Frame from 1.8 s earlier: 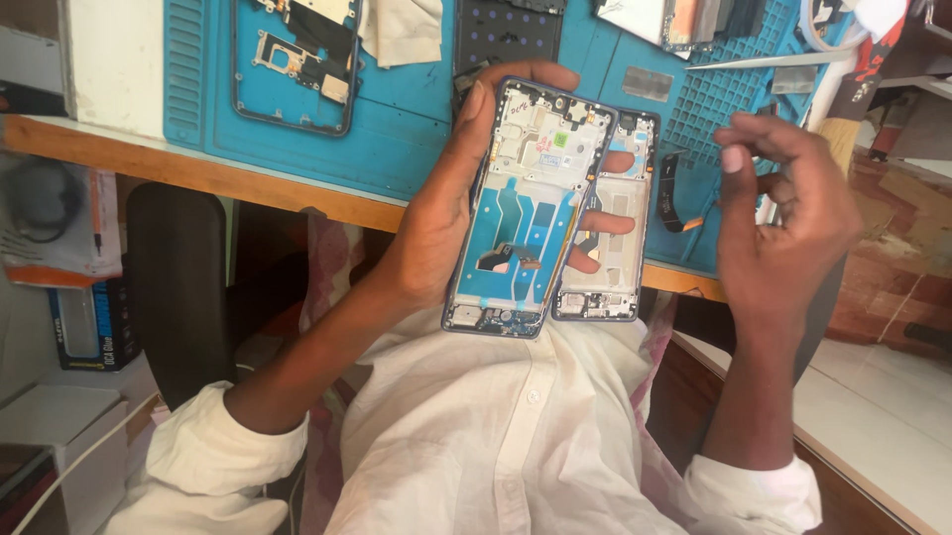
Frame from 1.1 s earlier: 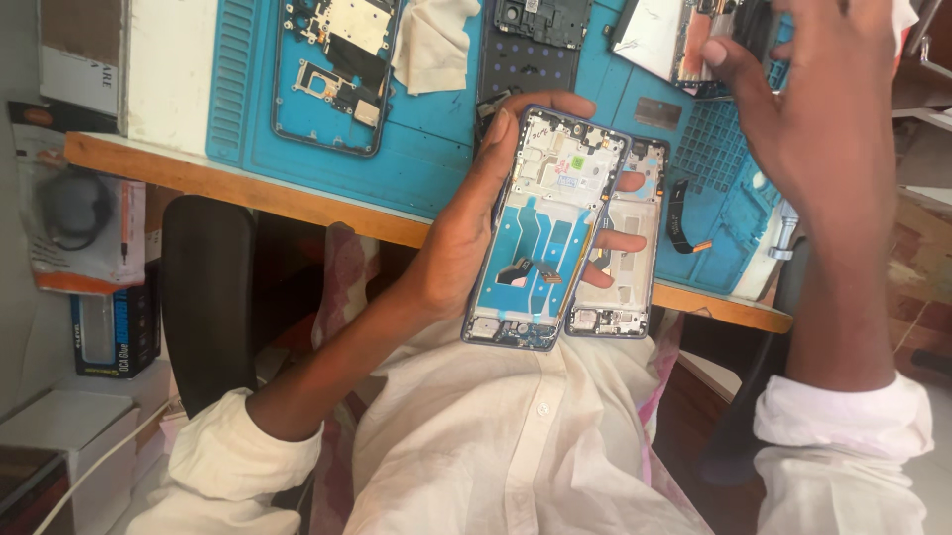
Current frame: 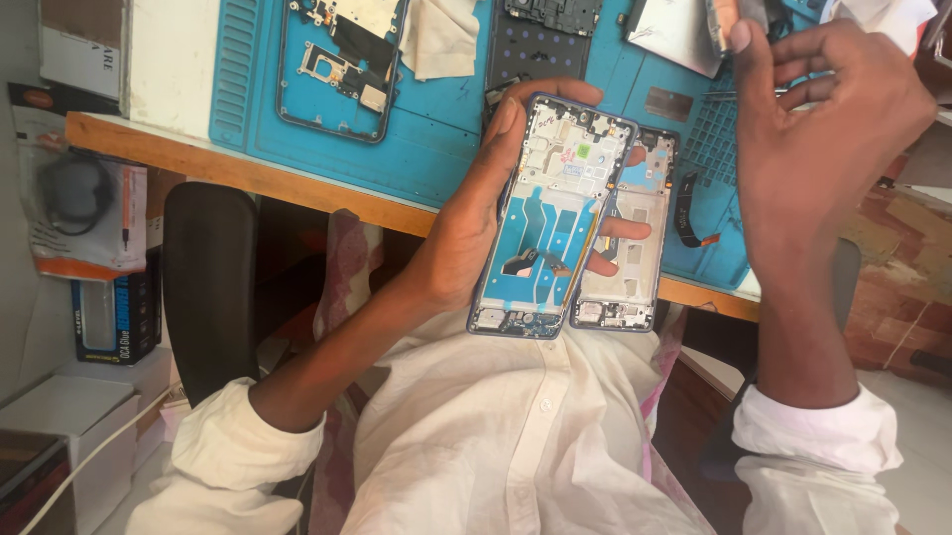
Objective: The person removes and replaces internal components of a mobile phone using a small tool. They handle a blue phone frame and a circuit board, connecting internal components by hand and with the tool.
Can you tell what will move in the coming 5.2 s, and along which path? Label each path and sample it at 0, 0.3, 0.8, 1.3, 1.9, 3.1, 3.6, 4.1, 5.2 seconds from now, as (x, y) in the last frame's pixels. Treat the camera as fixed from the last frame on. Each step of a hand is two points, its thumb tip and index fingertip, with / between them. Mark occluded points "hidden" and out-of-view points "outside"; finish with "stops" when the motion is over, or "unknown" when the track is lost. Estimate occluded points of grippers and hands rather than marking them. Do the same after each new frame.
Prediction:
blue phone frame: (552, 217) (546, 215) (541, 218) (540, 220) (540, 222) (532, 256) (531, 244) (526, 251) (538, 242)
circuit board with black film: (739, 19) (739, 16) (755, 13) (727, 52) (686, 108) (672, 145) (662, 152) (554, 226) (548, 191)
left hand: (500, 105)/(583, 107) (496, 104)/(578, 106) (513, 115)/(582, 107) (509, 119)/(575, 113) (501, 118)/(576, 116) (594, 216)/(556, 145) (606, 256)/(552, 110) (603, 260)/(549, 122) (591, 246)/(521, 83)
right hand: (750, 58)/(764, 73) (782, 54)/(794, 44) (714, 66)/outside (778, 46)/(801, 21) (740, 148)/(774, 113) (709, 164)/(787, 60) (700, 173)/(794, 52) (573, 278)/(591, 270) (576, 246)/(572, 246)

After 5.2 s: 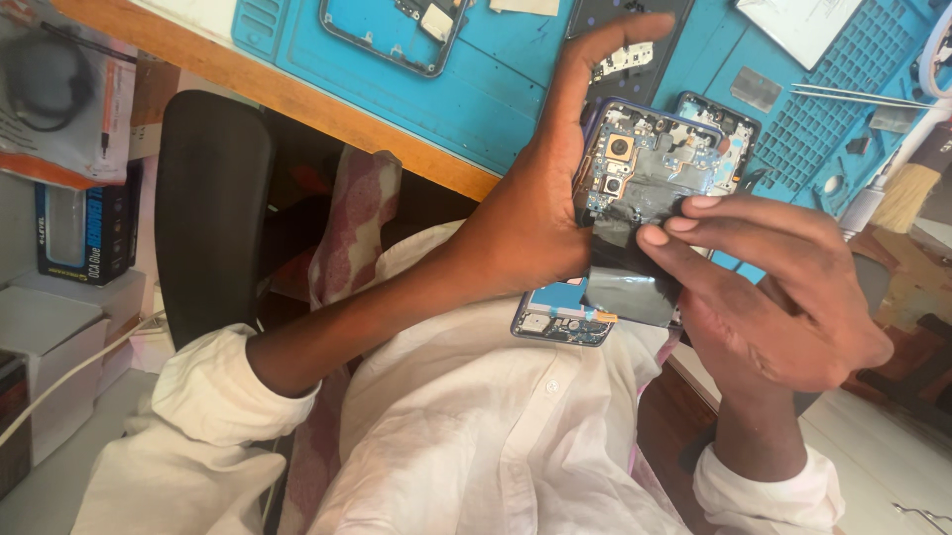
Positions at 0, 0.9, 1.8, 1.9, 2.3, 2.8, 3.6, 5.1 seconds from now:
circuit board with black film: (652, 171) (649, 165) (650, 157) (652, 157) (648, 154) stops
left hand: (669, 241)/(642, 36) (669, 241)/(672, 111) (672, 234)/(673, 105) (668, 238)/(673, 107) (661, 236)/(669, 108) (667, 229)/(666, 112) (671, 207)/(667, 85) (633, 190)/(646, 80)
right hand: (649, 237)/(654, 237) (647, 238)/(640, 217) (665, 255)/(620, 189) (659, 251)/(615, 181) (644, 247)/(584, 194) (644, 231)/(647, 176) (752, 169)/(754, 113) (667, 233)/(753, 114)

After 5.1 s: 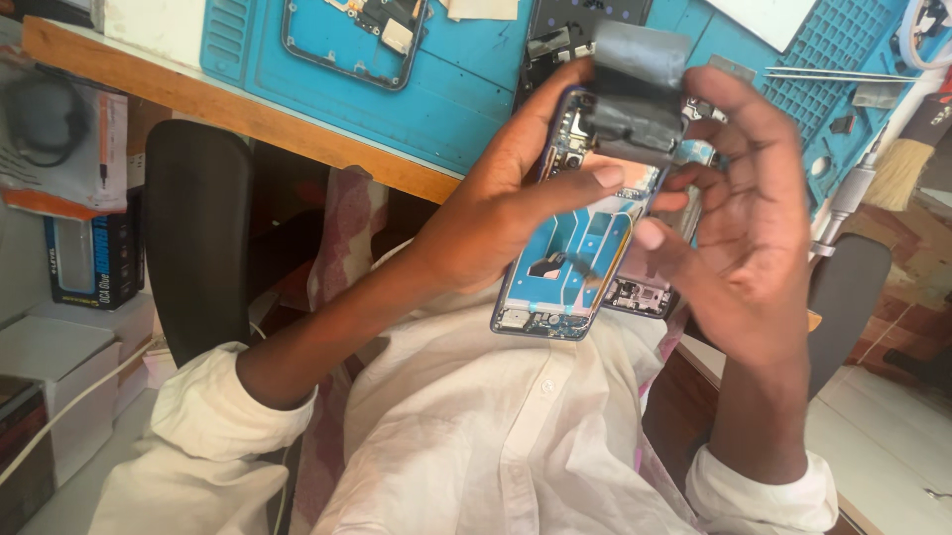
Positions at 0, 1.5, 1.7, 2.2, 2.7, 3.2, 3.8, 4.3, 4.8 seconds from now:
blue phone frame: (583, 215) (579, 211) (575, 211) (573, 210) (564, 211) (575, 216) stops
circuit board with black film: (613, 144) (608, 145) (605, 136) (593, 137) (588, 139) (596, 151) (581, 156) (581, 152) (588, 153)
silver phone frame with dark rim: (669, 208) (680, 175) (679, 170) (696, 142) stops
left hand: (603, 182)/(612, 71) (606, 210)/(585, 29) (595, 203)/(576, 26) (612, 197)/(560, 20) (628, 188)/(626, 71) (619, 185)/(616, 83) (612, 193)/(600, 81) (613, 180)/(595, 77) (619, 178)/(600, 64)
right hand: (643, 222)/(715, 97) (674, 200)/(686, 113) (633, 222)/(666, 133) (622, 205)/(651, 123) (617, 222)/(658, 143) (628, 200)/(655, 147) (623, 202)/(640, 166) (618, 205)/(649, 160) (625, 201)/(656, 156)

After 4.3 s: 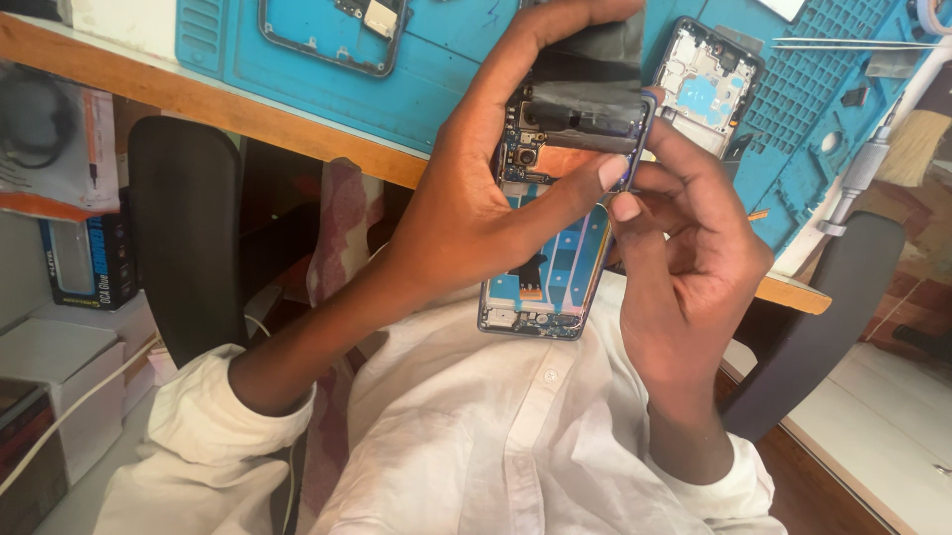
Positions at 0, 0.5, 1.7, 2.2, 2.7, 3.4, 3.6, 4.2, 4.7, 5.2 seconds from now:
blue phone frame: (565, 208) (567, 209) (571, 206) (632, 225) (645, 227) (654, 232) (644, 244) (646, 239) (648, 239) (671, 241)
circuit board with black film: (574, 137) (582, 137) (584, 129) (664, 138) (715, 151) (718, 162) (710, 160) (698, 161) (705, 163) (694, 150)
left hand: (610, 167)/(588, 53) (616, 164)/(593, 38) (627, 183)/(633, 98) (674, 195)/(695, 109) (724, 188)/(742, 13) (730, 255)/(725, 225) (755, 243)/(769, 206) (714, 234)/(696, 210) (752, 256)/(741, 212) (752, 224)/(752, 187)
right hand: (616, 192)/(649, 142) (624, 187)/(657, 137) (619, 212)/(662, 125) (665, 262)/(704, 164) (696, 267)/(733, 177) (703, 272)/(732, 180) (711, 272)/(722, 183) (694, 262)/(731, 193) (705, 261)/(733, 200) (728, 228)/(737, 215)

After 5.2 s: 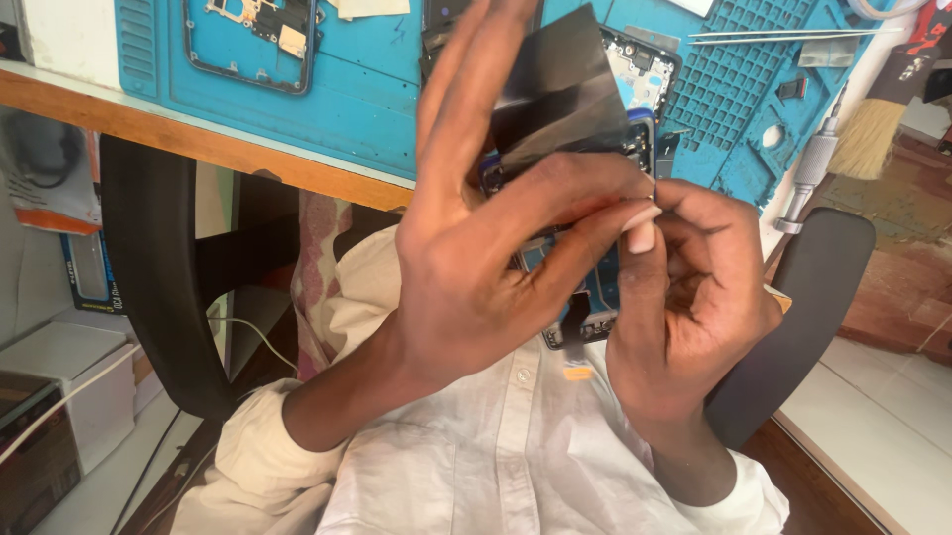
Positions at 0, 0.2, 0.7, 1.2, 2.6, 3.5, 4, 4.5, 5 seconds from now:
blue phone frame: (577, 232) (573, 231) (574, 230) (571, 222) (571, 226) (555, 246) (553, 245) (550, 230) (555, 270)
circuit board with black film: (568, 140) (570, 140) (576, 151) (573, 149) (573, 158) (542, 145) (542, 142) (543, 173) (530, 134)
left hand: (639, 208)/(623, 171) (628, 201)/(627, 175) (637, 212)/(641, 183) (587, 213)/(595, 189) (611, 213)/(614, 185) (582, 224)/(585, 195) (593, 213)/(603, 178) (590, 227)/(579, 205) (557, 213)/(572, 182)
right hand: (640, 217)/(655, 203) (640, 209)/(651, 202) (644, 203)/(643, 200) (640, 201)/(635, 196) (631, 205)/(631, 202) (616, 200)/(617, 187) (615, 203)/(620, 184) (612, 209)/(614, 196) (608, 214)/(613, 198)

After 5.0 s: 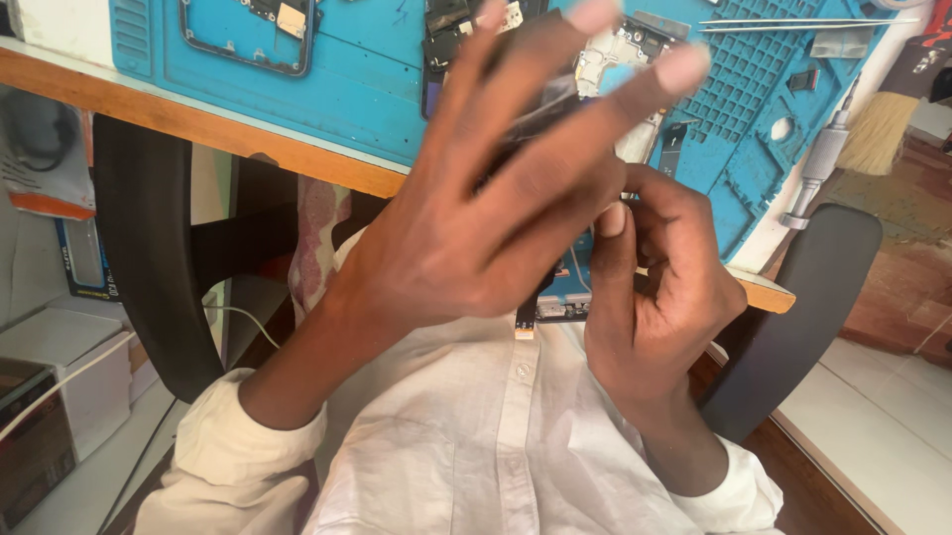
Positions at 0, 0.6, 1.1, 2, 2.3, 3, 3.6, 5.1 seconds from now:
blue phone frame: (562, 260) (555, 223) (549, 224) (548, 249) (547, 250) (532, 248) (532, 257) (543, 306)
circuit board with black film: (541, 119) (538, 173) (535, 171) (540, 209) (538, 209) (522, 199) (525, 208) (533, 292)
left hand: (567, 201)/(583, 169) (593, 194)/(563, 89) (589, 201)/(535, 46) (588, 222)/(550, 113) (599, 225)/(551, 130) (586, 224)/(538, 100) (592, 223)/(538, 106) (532, 309)/(564, 122)
right hand: (619, 203)/(623, 187) (619, 214)/(624, 196) (613, 208)/(619, 195) (620, 217)/(623, 205) (623, 219)/(620, 206) (610, 217)/(609, 214) (611, 219)/(609, 215) (632, 277)/(647, 263)

